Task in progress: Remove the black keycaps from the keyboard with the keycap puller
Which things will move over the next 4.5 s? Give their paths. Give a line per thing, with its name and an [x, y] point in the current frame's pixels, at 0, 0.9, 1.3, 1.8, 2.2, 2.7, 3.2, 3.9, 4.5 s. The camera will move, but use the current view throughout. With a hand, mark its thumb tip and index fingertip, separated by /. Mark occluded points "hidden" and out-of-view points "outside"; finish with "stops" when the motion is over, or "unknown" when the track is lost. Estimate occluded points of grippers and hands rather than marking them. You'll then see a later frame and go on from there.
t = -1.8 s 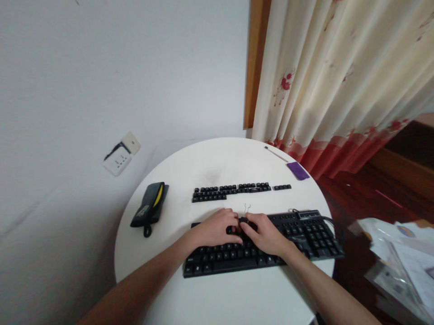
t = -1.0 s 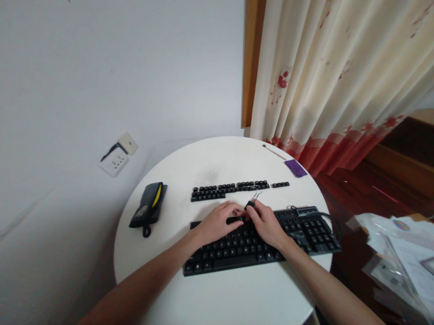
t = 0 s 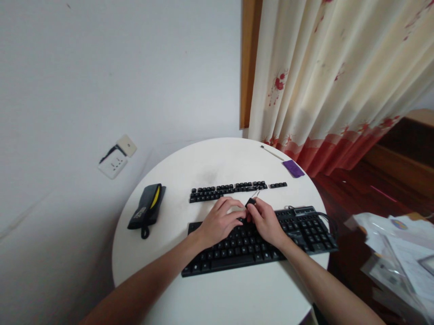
black wire keycap puller: [251, 202] [251, 203] [251, 203] [251, 205] [246, 215] [243, 228] [245, 217] [251, 205] [250, 206]
black keycap: [241, 219] [226, 199] stops
left hand: [242, 222]/[247, 217] [228, 202]/[227, 193] [226, 199]/[226, 188] [228, 198]/[228, 186] [239, 229]/[240, 231] [246, 239]/[243, 234] [246, 241]/[241, 233] [242, 219]/[245, 218] [245, 226]/[248, 222]
right hand: [247, 204]/[247, 212] [248, 203]/[246, 212] [248, 203]/[246, 213] [248, 206]/[248, 215] [245, 218]/[249, 225] [243, 232]/[248, 238] [241, 216]/[243, 227] [248, 205]/[246, 215] [247, 208]/[248, 218]

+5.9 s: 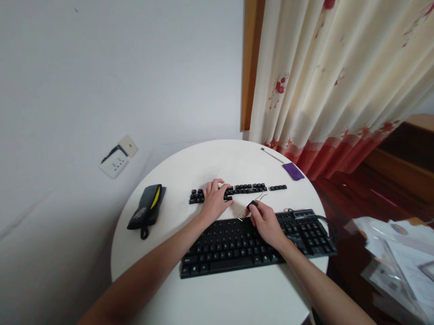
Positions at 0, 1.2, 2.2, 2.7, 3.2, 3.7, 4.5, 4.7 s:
black wire keycap puller: [253, 205] [249, 214] [252, 217] [255, 209] [257, 206] [256, 205] [264, 200] [263, 200]
black keycap: hidden hidden hidden [247, 221] [248, 215] [248, 219] [236, 197] [236, 200]
left hand: [231, 201]/[231, 188] [245, 242]/[249, 228] [251, 239]/[248, 233] [251, 229]/[250, 225] [246, 217]/[251, 214] [247, 220]/[251, 217] [240, 201]/[240, 198] [239, 203]/[239, 201]
right hand: [250, 205]/[246, 215] [248, 216]/[249, 224] [245, 218]/[248, 228] [250, 207]/[252, 218] [252, 205]/[247, 210] [252, 205]/[251, 214] [258, 198]/[253, 204] [258, 198]/[253, 205]

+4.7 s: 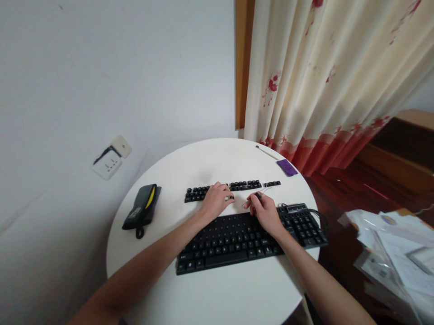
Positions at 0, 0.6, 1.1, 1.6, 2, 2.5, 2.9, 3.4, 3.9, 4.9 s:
black wire keycap puller: [257, 196] [256, 196] [256, 197] [271, 190] [262, 198] [242, 214] [235, 227] [244, 210] [250, 202] [258, 197]
black keyboard: [252, 237] [252, 237] [252, 237] [253, 237] [241, 240] stops
black keycap: hidden hidden hidden hidden hidden hidden hidden [239, 223] [242, 215] [238, 197]
left hand: [234, 200]/[234, 198] [230, 197]/[230, 188] [229, 196]/[229, 186] [249, 263]/[251, 213] [229, 271]/[238, 217] [233, 212]/[238, 215] [235, 245]/[237, 236] [239, 231]/[233, 231] [242, 219]/[246, 216] [239, 201]/[239, 197]
right hand: [251, 194]/[247, 201] [251, 195]/[247, 202] [250, 195]/[247, 203] [267, 187]/[262, 194] [256, 198]/[256, 201] [239, 216]/[240, 224] [235, 231]/[232, 238] [240, 210]/[244, 222] [247, 201]/[246, 208] [256, 194]/[252, 204]

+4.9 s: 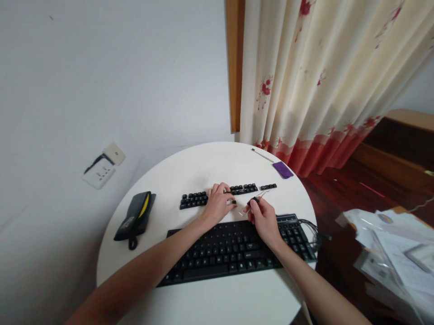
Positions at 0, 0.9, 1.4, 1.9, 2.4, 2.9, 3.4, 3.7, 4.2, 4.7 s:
black wire keycap puller: [254, 201] [253, 202] [249, 209] [236, 232] [241, 223] [247, 210] [248, 209] stops
black keycap: hidden hidden hidden hidden hidden [240, 225] [229, 201] [225, 190] stops
left hand: [235, 206]/[235, 202] [229, 200]/[230, 187] [234, 215]/[239, 218] [232, 238]/[239, 240] [243, 249]/[238, 238] [241, 231]/[240, 226] [234, 212]/[237, 209] [220, 189]/[227, 191] [220, 192]/[226, 194] [225, 190]/[231, 191]
right hand: [251, 199]/[247, 209] [251, 201]/[248, 210] [245, 210]/[246, 218] [235, 235]/[238, 246] [238, 224]/[239, 234] [244, 210]/[246, 220] [244, 208]/[244, 217] stops

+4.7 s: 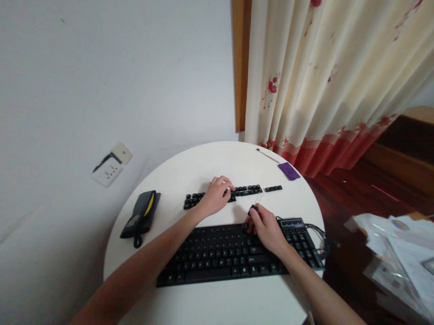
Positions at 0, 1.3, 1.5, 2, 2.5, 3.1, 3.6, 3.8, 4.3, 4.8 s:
black keycap: [227, 190] [241, 200] stops
left hand: [229, 191]/[235, 192] [244, 205]/[243, 201] [244, 206]/[243, 201] [240, 202]/[242, 195] [240, 201]/[241, 197] [232, 190]/[236, 191] [230, 191]/[236, 191] [229, 192]/[236, 191] [231, 195]/[241, 191] [233, 195]/[241, 196]

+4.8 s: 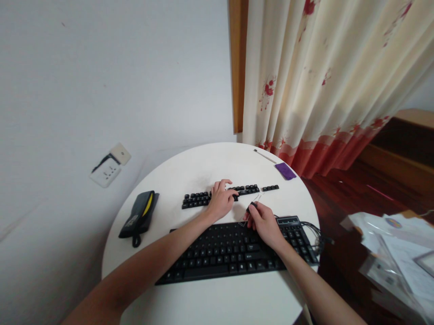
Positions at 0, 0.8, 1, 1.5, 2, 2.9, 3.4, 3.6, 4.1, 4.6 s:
black wire keycap puller: [252, 206] [252, 206] [252, 206] [263, 201] [266, 210] [260, 216] [254, 225] [251, 229] [252, 219] [258, 218]
left hand: [231, 195]/[239, 196] [236, 200]/[237, 189] [235, 200]/[238, 190] [224, 197]/[227, 199] [239, 227]/[239, 235] [251, 244]/[249, 240] [251, 245]/[250, 239] [250, 245]/[250, 240] [250, 243]/[249, 240] [250, 239]/[256, 234]
right hand: [249, 204]/[246, 215] [249, 204]/[246, 216] [249, 205]/[246, 216] [260, 198]/[259, 208] [263, 208]/[262, 214] [259, 216]/[259, 225] [252, 227]/[250, 235] [249, 230]/[247, 238] [250, 221]/[253, 232] [254, 219]/[256, 227]

